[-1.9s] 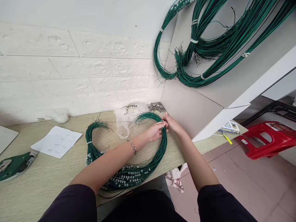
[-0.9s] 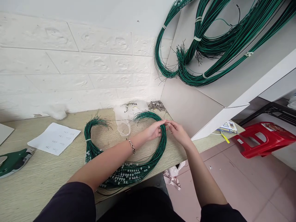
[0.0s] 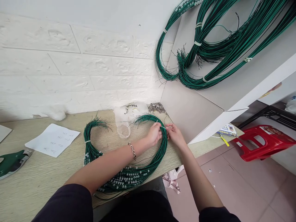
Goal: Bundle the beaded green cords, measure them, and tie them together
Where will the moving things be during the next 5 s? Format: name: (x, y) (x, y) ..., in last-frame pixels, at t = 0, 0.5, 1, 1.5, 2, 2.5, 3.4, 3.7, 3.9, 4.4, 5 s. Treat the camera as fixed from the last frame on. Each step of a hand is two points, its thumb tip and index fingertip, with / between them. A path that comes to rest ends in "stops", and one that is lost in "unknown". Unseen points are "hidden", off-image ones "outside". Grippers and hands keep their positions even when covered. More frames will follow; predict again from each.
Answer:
left hand: (161, 124)/(160, 126) (160, 122)/(163, 123) (162, 127)/(163, 125) (162, 127)/(165, 125) (161, 127)/(162, 125) (162, 127)/(164, 125) (161, 128)/(161, 130) (166, 128)/(169, 126) (165, 129)/(165, 130) (163, 127)/(163, 130) (165, 125)/(165, 128)
right hand: (165, 127)/(166, 126) (165, 127)/(163, 125) (164, 127)/(161, 124) (162, 126)/(162, 127) (160, 125)/(161, 125) (160, 126)/(159, 127) (164, 127)/(164, 129) (164, 128)/(163, 130) (162, 129)/(165, 131) (164, 129)/(166, 131) (165, 124)/(166, 127)

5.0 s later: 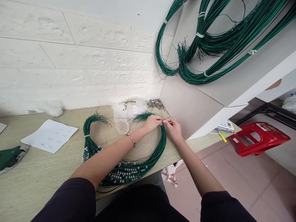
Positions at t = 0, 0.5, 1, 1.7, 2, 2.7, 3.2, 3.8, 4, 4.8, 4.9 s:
bundle of beaded green cords: (129, 172) (130, 174) (130, 174) (129, 174) (129, 173) (129, 171) (129, 170) (126, 174) (125, 175) stops
thin white tie string: (163, 121) (164, 123) (163, 123) (160, 126) hidden hidden hidden (161, 126) (161, 127) (158, 128) (158, 127)
left hand: (163, 121)/(164, 124) (163, 126)/(163, 129) (163, 124)/(162, 126) (162, 122)/(160, 125) (161, 122)/(160, 125) (161, 125)/(164, 126) (161, 126)/(164, 126) (158, 128)/(158, 131) (157, 130)/(157, 131) (152, 124)/(152, 127) (150, 123)/(150, 126)
right hand: (164, 121)/(165, 123) (164, 120)/(164, 123) (164, 122)/(162, 122) (160, 130)/(160, 132) (159, 130)/(160, 131) (167, 121)/(165, 122) (164, 122)/(164, 126) (166, 123)/(166, 126) (168, 123)/(167, 125) (163, 126)/(162, 127) (165, 126)/(163, 124)

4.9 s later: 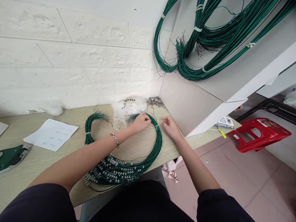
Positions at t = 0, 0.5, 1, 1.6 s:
bundle of beaded green cords: (125, 173) (125, 173) (123, 172) (121, 166)
left hand: (150, 121)/(150, 124) (119, 127)/(112, 135) unknown
right hand: (164, 123)/(162, 121) (162, 124)/(161, 127) (156, 127)/(159, 131) (163, 121)/(166, 124)

